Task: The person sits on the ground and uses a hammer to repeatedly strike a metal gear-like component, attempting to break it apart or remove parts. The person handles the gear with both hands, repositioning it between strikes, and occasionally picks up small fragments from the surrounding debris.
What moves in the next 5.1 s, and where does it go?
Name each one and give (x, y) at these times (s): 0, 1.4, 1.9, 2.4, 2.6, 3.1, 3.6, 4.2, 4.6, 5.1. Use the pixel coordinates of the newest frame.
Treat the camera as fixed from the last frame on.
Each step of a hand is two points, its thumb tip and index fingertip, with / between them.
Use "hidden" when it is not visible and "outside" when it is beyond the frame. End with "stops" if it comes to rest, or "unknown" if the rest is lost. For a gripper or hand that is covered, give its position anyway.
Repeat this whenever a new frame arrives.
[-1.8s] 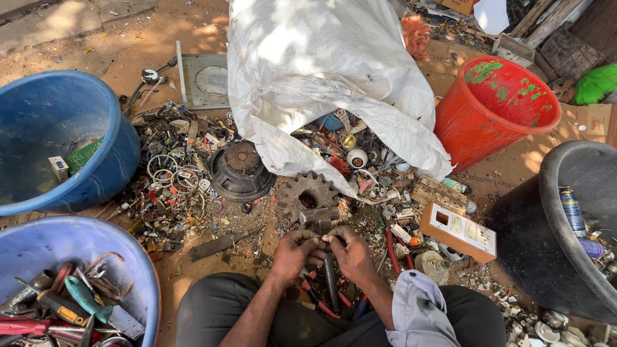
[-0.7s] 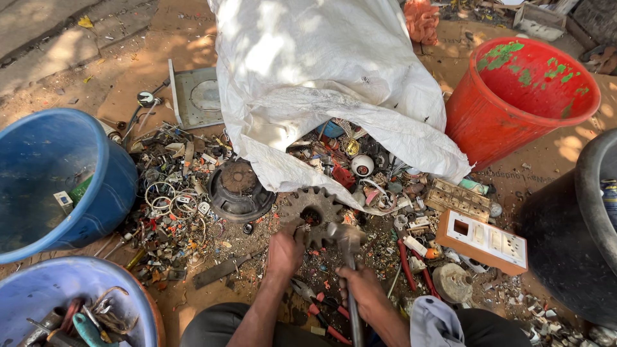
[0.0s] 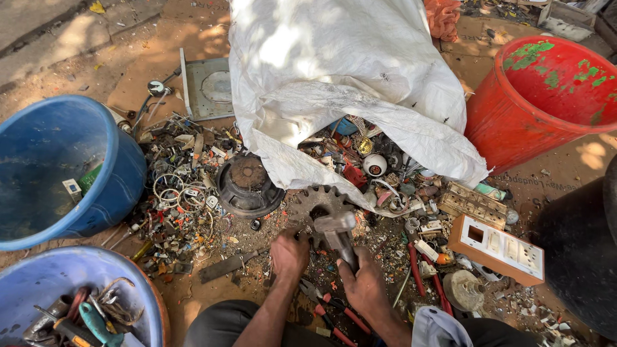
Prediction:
metal hammer: (345, 248) (330, 239) (331, 240) (336, 242) (342, 245) (339, 247) (333, 250) (341, 245) stops
left hand: (298, 232)/(301, 226) (299, 235)/(300, 226) (297, 233)/(299, 224) (297, 234)/(298, 226) (296, 238)/(299, 229) (298, 240)/(298, 228) (295, 239)/(298, 223) (239, 197)/(240, 196) (238, 195)/(239, 193) (236, 194)/(237, 190)
right hand: (340, 262)/(347, 258) (333, 251)/(337, 227) (333, 254)/(336, 229) (338, 253)/(341, 231) (335, 250)/(344, 229) (332, 252)/(340, 231) (328, 256)/(336, 235) (335, 257)/(340, 256) (335, 256)/(340, 250) (335, 255)/(341, 249)

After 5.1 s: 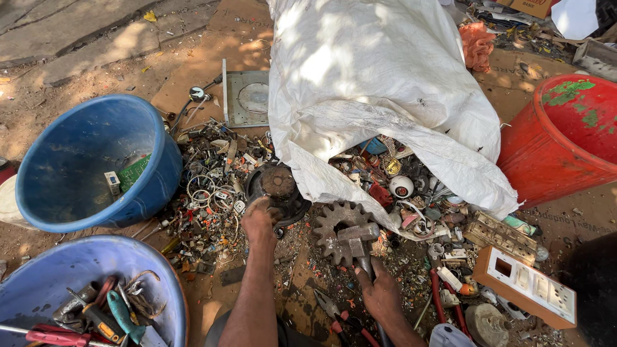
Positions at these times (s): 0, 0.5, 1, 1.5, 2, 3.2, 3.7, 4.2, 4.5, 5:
metal hammer: (364, 259) (369, 258) (371, 279) (376, 276) (358, 263) (378, 268) (367, 261) (371, 255) (369, 273) (371, 283)
small metal scrap part with ring: hidden (319, 227) (339, 243) (333, 237) (324, 242) (319, 243) (314, 240) (314, 239) (328, 259) (358, 303)
left hand: (265, 200)/(266, 197) (315, 224)/(320, 227) (340, 242)/(341, 239) (329, 237)/(332, 232) (323, 242)/(322, 240) (322, 244)/(322, 242) (311, 238)/(313, 241) (319, 243)/(316, 238) (325, 244)/(325, 236) (357, 304)/(362, 303)
right hand: (359, 271)/(364, 265) (363, 268)/(364, 257) (358, 287)/(361, 276) (367, 285)/(368, 279) (358, 276)/(367, 253) (366, 271)/(375, 251) (364, 266)/(372, 246) (363, 269)/(368, 255) (357, 278)/(361, 277) (365, 306)/(358, 302)

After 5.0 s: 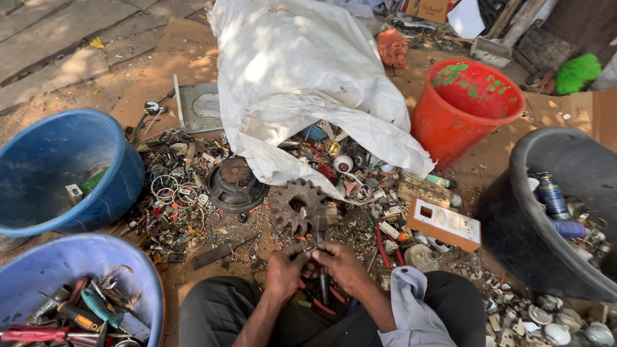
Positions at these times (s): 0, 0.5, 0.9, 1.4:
small metal scrap part with ring: (308, 254) (324, 284) (285, 272) (296, 262)
left hand: (308, 253)/(312, 253) (310, 276)/(313, 282) (281, 262)/(286, 261) (278, 250)/(296, 252)
right hand: (314, 254)/(309, 254) (334, 286)/(331, 287) (354, 277)/(347, 277) (475, 225)/(470, 221)

